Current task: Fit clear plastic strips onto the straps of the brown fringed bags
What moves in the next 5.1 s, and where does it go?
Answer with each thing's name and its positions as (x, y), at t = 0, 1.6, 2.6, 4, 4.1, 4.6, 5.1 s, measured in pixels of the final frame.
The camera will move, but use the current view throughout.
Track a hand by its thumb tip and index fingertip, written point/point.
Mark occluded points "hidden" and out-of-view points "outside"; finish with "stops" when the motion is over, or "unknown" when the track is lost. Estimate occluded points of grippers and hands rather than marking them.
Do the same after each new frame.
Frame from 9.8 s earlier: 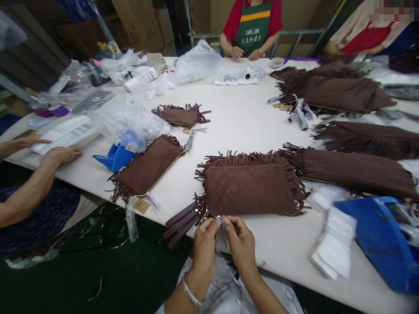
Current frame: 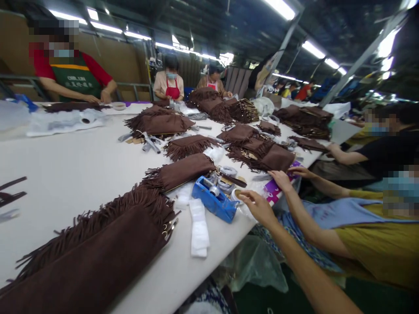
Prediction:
right hand: (243, 197)/(242, 199) (164, 303)/(166, 300) outside outside outside outside outside

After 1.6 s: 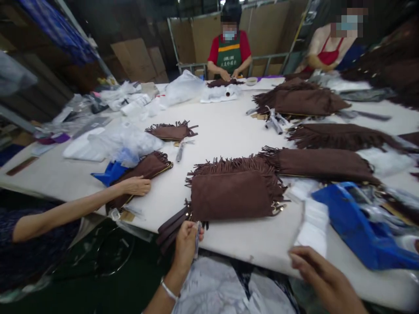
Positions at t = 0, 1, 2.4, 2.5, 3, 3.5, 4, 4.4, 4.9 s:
short clear plastic sleeve: (197, 240) (196, 239) (201, 237) (201, 238) (202, 235) (200, 244) (204, 248) (206, 250) (206, 252)
left hand: (198, 222)/(198, 227) (194, 225)/(196, 224) (197, 224)/(199, 226) (197, 224)/(198, 226) (202, 226)/(201, 228) (200, 227)/(199, 228) stops
right hand: (281, 259)/(277, 257) (202, 224)/(194, 222) (203, 226)/(198, 227) (202, 231)/(197, 227) (203, 235)/(200, 230) (202, 234)/(200, 230) (200, 236)/(200, 232) (202, 237)/(207, 233) (201, 240)/(204, 240)

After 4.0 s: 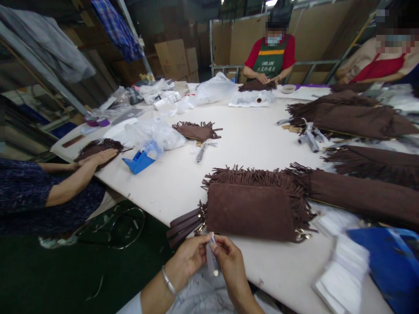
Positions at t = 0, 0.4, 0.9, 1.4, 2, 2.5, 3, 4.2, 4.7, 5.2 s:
short clear plastic sleeve: (212, 256) (213, 259) (214, 261) (215, 257) (212, 257) (213, 258) (214, 259) (226, 230) stops
long clear plastic strip: hidden hidden hidden hidden hidden hidden hidden hidden (333, 229) (336, 245)
right hand: (211, 244)/(210, 239) (213, 245)/(217, 241) (212, 249)/(214, 249) (211, 251)/(211, 247) (210, 264)/(213, 257) (211, 273)/(215, 280) (215, 278)/(219, 284) (304, 265)/(304, 278) (335, 236)/(336, 232) (333, 255)/(330, 259)

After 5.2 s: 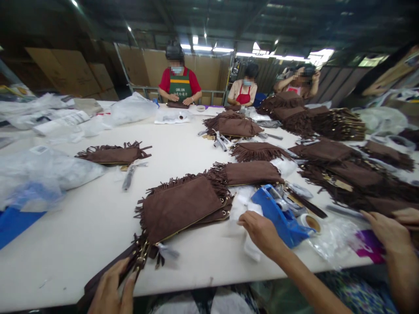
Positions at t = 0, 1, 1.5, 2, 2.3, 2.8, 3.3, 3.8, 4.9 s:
brown fringed bag with wrist strap: hidden (170, 213) (170, 213) (170, 213) (170, 213) (170, 213) (164, 213) (153, 217) (150, 219)
long clear plastic strip: (241, 212) (185, 302) outside (165, 303) (167, 296) outside outside outside outside
right hand: (241, 220)/(241, 224) (194, 279)/(197, 258) (167, 299)/(174, 311) unknown

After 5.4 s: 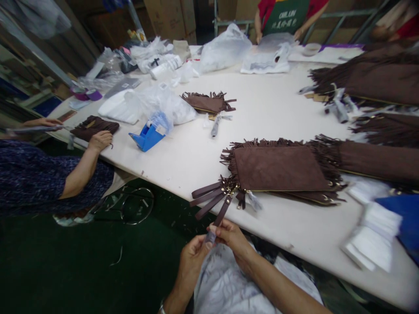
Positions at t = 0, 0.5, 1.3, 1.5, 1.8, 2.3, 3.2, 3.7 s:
brown fringed bag with wrist strap: (278, 167) (280, 166) (297, 162) (299, 161) (301, 159) (293, 160) (295, 161) (295, 164)
long clear plastic strip: (204, 242) (188, 247) (230, 223) (232, 215) (224, 208) (228, 201) (234, 211) (234, 225)
left hand: (210, 241)/(213, 238) (205, 237)/(206, 242) (236, 203)/(236, 205) (240, 199)/(239, 199) (229, 205)/(230, 208) (231, 198)/(234, 194) (239, 188)/(238, 186) (242, 202)/(240, 204)
right hand: (212, 227)/(211, 229) (232, 199)/(228, 203) (241, 206)/(233, 206) (244, 210)/(236, 200) (248, 197)/(242, 188) (237, 191)/(241, 193) (244, 193)/(233, 185) (242, 195)/(236, 189)

